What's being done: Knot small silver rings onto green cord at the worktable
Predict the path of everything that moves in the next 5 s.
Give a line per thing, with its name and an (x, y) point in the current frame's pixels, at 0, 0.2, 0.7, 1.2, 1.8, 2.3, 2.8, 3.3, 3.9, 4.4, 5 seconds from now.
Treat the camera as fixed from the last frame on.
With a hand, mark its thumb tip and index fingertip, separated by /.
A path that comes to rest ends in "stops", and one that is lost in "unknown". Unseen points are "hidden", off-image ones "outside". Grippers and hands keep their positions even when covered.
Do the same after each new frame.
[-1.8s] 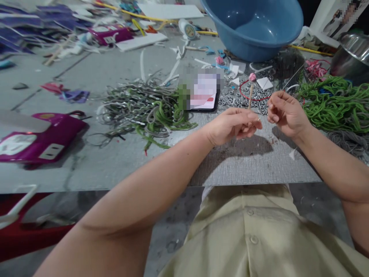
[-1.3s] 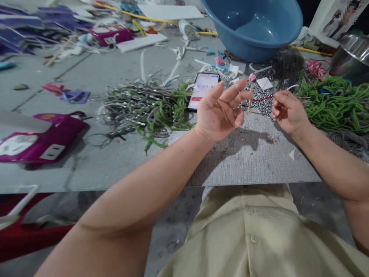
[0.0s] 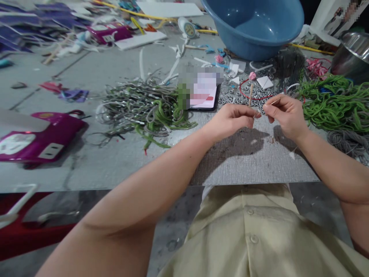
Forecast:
thin wire strung with small silver rings: (261, 112) (263, 115) (249, 106) (248, 90) (255, 111) (257, 113) (257, 112) (256, 109) (258, 115) stops
left hand: (252, 122)/(260, 122) (252, 121)/(258, 125) (233, 91)/(251, 103) (234, 101)/(251, 76) (250, 113)/(255, 96) (257, 121)/(252, 130) (265, 120)/(257, 123) (261, 110)/(254, 115) (265, 118)/(253, 123) (263, 120)/(255, 126) (259, 116)/(252, 121)
right hand: (259, 104)/(265, 110) (264, 99)/(269, 106) (269, 93)/(275, 101) (258, 103)/(261, 107) (256, 114)/(260, 122) (254, 109)/(264, 112) (266, 103)/(264, 107) (254, 111)/(249, 99) (255, 116)/(249, 112) (257, 118)/(252, 118) (258, 118)/(256, 120)

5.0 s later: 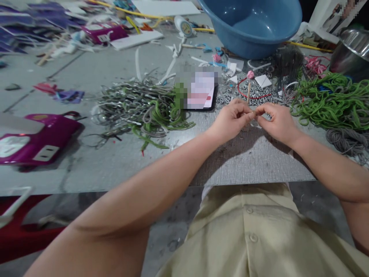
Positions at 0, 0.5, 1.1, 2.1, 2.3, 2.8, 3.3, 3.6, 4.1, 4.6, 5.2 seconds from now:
left hand: (257, 115)/(250, 120) (251, 116)/(247, 120) (246, 117)/(256, 108) (247, 115)/(251, 120) (252, 111)/(249, 118) (257, 109)/(252, 120) (259, 109)/(250, 121) (254, 112)/(250, 121) (245, 121)/(245, 123) (250, 121)/(250, 124) (251, 122)/(250, 126)
right hand: (256, 117)/(254, 119) (250, 123)/(252, 121) (246, 113)/(256, 119) (250, 111)/(254, 119) (252, 102)/(259, 117) (251, 108)/(265, 120) (249, 109)/(257, 121) (248, 104)/(261, 120) (253, 122)/(254, 123) (257, 121)/(256, 124) (257, 120)/(256, 121)

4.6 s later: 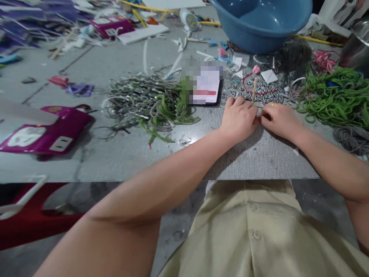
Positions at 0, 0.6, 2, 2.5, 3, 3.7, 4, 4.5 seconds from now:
thin wire strung with small silver rings: (259, 116) (260, 114) (261, 109) (260, 117) (262, 114) (260, 118) (260, 115) (256, 114)
left hand: (255, 117)/(255, 120) (256, 118)/(255, 122) (266, 103)/(257, 114) (269, 98)/(257, 115) (269, 94)/(259, 114) (275, 101)/(259, 119) (269, 97)/(255, 117) (258, 82)/(259, 119)
right hand: (262, 117)/(261, 121) (262, 117)/(261, 118) (257, 107)/(263, 112) (257, 98)/(262, 113) (262, 85)/(263, 112) (256, 97)/(267, 118) (257, 91)/(262, 115) (256, 99)/(261, 118)

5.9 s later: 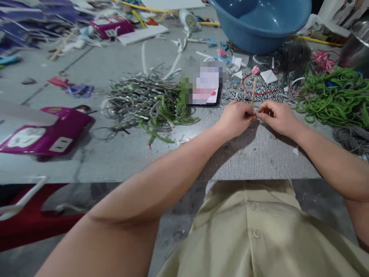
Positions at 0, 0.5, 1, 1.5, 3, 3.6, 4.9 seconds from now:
thin wire strung with small silver rings: (255, 115) (256, 115) (255, 113) (256, 113) (260, 112) (263, 114) (261, 111)
left hand: (253, 117)/(250, 122) (250, 114)/(250, 118) (251, 115)/(251, 116) (250, 115)/(252, 115) (269, 105)/(260, 121) (268, 109)/(255, 127) (265, 99)/(256, 118)
right hand: (256, 116)/(258, 116) (258, 116)/(256, 119) (260, 115)/(257, 118) (260, 116)/(257, 118) (259, 108)/(265, 120) (257, 114)/(267, 120) (255, 109)/(263, 117)

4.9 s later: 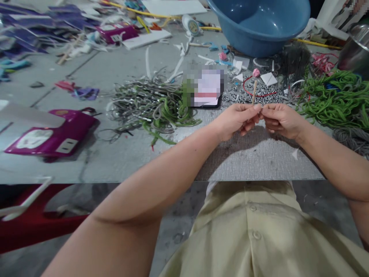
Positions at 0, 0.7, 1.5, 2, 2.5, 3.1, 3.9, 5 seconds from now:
left hand: (265, 101)/(257, 120) (267, 102)/(252, 122) (265, 100)/(258, 118) (263, 104)/(256, 120) (267, 103)/(249, 120) (264, 98)/(254, 119) (264, 92)/(249, 118) (261, 111)/(254, 118)
right hand: (255, 111)/(263, 119) (254, 109)/(264, 120) (255, 103)/(267, 119) (259, 108)/(263, 117) (258, 110)/(267, 118) (259, 107)/(269, 117) (255, 102)/(266, 116) (256, 103)/(263, 110)

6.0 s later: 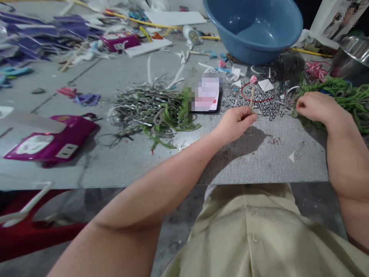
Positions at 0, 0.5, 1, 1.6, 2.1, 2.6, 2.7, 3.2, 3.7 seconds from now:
thin wire strung with small silver rings: (257, 116) (255, 114) (257, 113) (260, 120) (257, 120) (258, 121) (257, 121) (255, 124) (250, 119)
green cord: (296, 112) (296, 114) (279, 115) (266, 122) (279, 123) (280, 122) (279, 122) (278, 124) (271, 99)
left hand: (255, 117)/(248, 124) (254, 113)/(248, 119) (259, 111)/(251, 117) (265, 122)/(257, 126) (255, 121)/(250, 128) (255, 121)/(252, 127) (255, 121)/(251, 127) (251, 124)/(253, 126) (256, 106)/(253, 118)
right hand: (301, 108)/(299, 112) (293, 112)/(296, 106) (277, 109)/(276, 113) (258, 122)/(256, 125) (304, 96)/(297, 92) (329, 103)/(327, 103) (333, 97)/(334, 96) (305, 75)/(302, 83) (252, 124)/(247, 128)

